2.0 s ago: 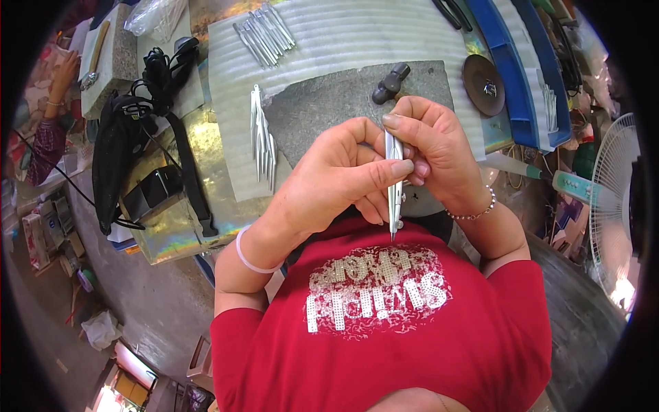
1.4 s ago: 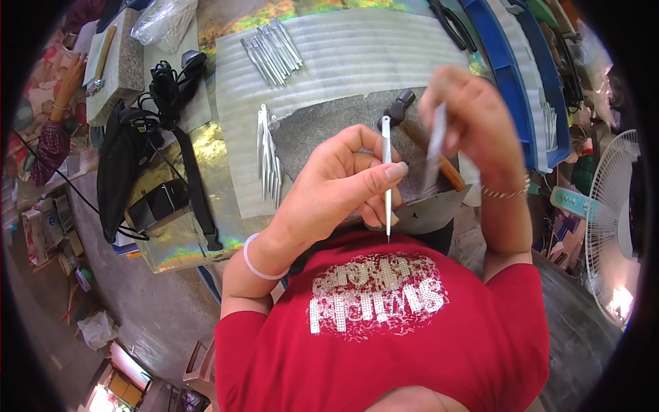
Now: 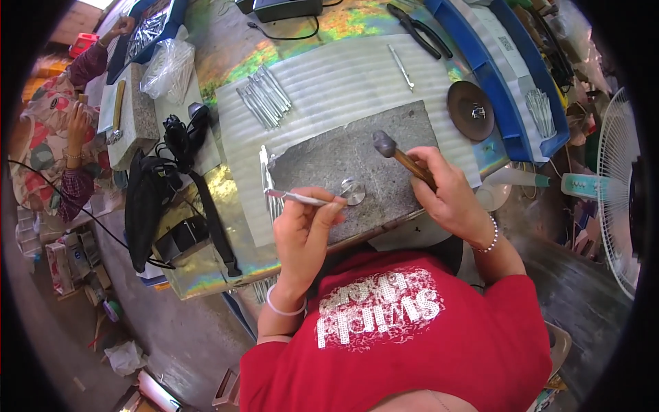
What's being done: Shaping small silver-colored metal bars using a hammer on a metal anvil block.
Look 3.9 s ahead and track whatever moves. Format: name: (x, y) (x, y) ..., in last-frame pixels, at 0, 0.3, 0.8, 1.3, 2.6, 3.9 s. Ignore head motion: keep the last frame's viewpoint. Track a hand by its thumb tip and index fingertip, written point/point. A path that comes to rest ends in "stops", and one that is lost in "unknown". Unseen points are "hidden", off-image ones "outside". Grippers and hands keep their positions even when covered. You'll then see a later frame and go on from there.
ball-peen hammer with wooden handle: (406, 162) (418, 172) (410, 180) (415, 178) (411, 175) (421, 245)
tapered silver metal bar: (303, 199) (312, 196) (313, 199) (309, 194) (338, 221) (360, 204)
left hand: (332, 205)/(328, 199) (337, 198)/(334, 192) (336, 197)/(334, 193) (335, 194)/(330, 191) (347, 205)/(346, 198) (359, 208)/(356, 201)
right hand: (419, 180)/(417, 155) (420, 196)/(416, 177) (416, 204)/(408, 183) (418, 205)/(410, 181) (414, 201)/(408, 176) (442, 261)/(426, 225)

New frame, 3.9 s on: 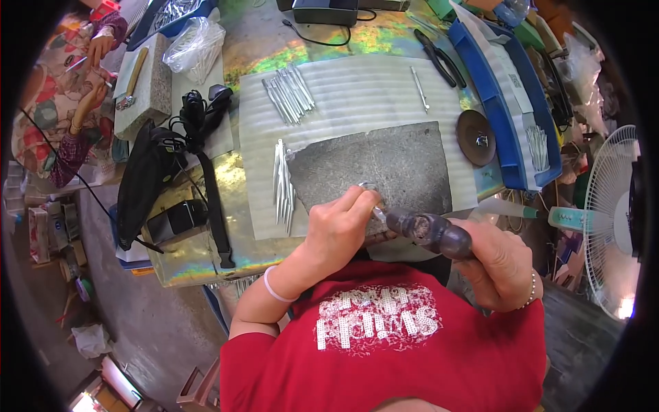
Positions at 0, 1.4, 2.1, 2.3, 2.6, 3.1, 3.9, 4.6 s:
ball-peen hammer with wooden handle: (445, 239) (406, 162) stops
tapered silver metal bar: (373, 207) (342, 195) (375, 234) (373, 243) (373, 237) (372, 232) (331, 203) (347, 214)
silver metal bar with small screw: (419, 89) (419, 89) (419, 89) (419, 89) (419, 89) (419, 89) (419, 89) (431, 185)
left hand: (370, 212)/(371, 204) (353, 200)/(356, 197) (369, 250)/(370, 228) (373, 251)/(371, 235) (373, 240)/(372, 230) (373, 236)/(372, 224) (307, 211)/(313, 199) (346, 205)/(349, 185)
right hand: (453, 261)/(451, 221) (397, 220)/(401, 188) (385, 218)/(379, 213) (376, 222)/(375, 221) (372, 213)/(371, 214) (368, 210)/(365, 210) (416, 92)/(418, 84) (429, 173)/(423, 173)

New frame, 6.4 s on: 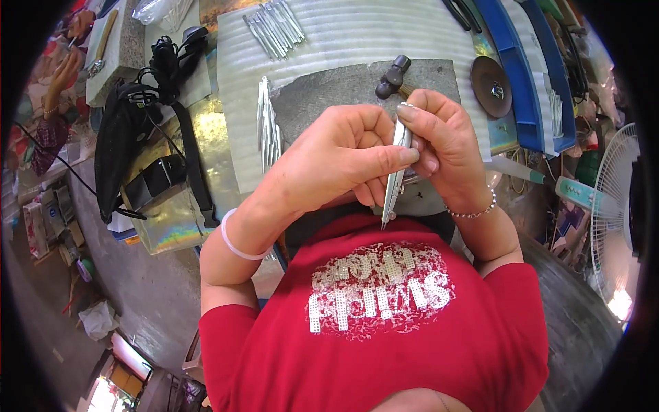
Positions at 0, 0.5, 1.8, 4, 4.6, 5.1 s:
tapered silver metal bar: (392, 173) (427, 193) (434, 228) (343, 147) (398, 204) (365, 230)
silver metal bar with small screw: (401, 175) (432, 197) (431, 225) (438, 25) stops
left hand: (413, 149)/(397, 153) (457, 182)/(430, 179) (460, 222)/(438, 218) (332, 136)/(329, 124) (389, 216)/(380, 202) (365, 236)/(360, 227)
right hand: (407, 107)/(412, 123) (457, 138)/(457, 152) (464, 173)/(461, 185) (430, 2)/outside (409, 195)/(398, 188) (360, 204)/(358, 204)

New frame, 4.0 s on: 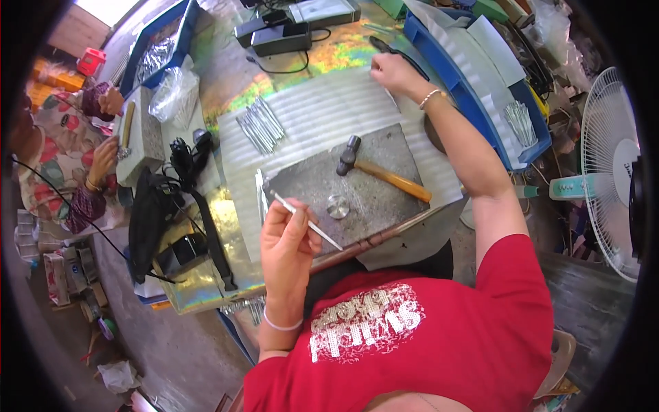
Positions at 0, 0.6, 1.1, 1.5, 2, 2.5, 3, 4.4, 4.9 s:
tapered silver metal bar: (307, 221) (358, 255) (339, 279) (326, 268) (316, 251) (315, 250) (313, 253) (298, 274) (305, 273)
left hand: (297, 215)/(294, 207) (356, 266)/(348, 257) (341, 284)/(338, 279) (328, 275)/(328, 266) (320, 259)/(316, 252) (324, 261)/(315, 247) (323, 262)/(315, 252) (301, 281)/(302, 275) (304, 278)/(302, 272)
right hand: (372, 69)/(375, 65) (360, 246)/(352, 243) (330, 260)/(330, 261) (316, 248)/(315, 248) (306, 230)/(306, 232) (310, 227)/(302, 233) (305, 233)/(297, 233) (288, 254)/(286, 254) (297, 270)/(288, 266)

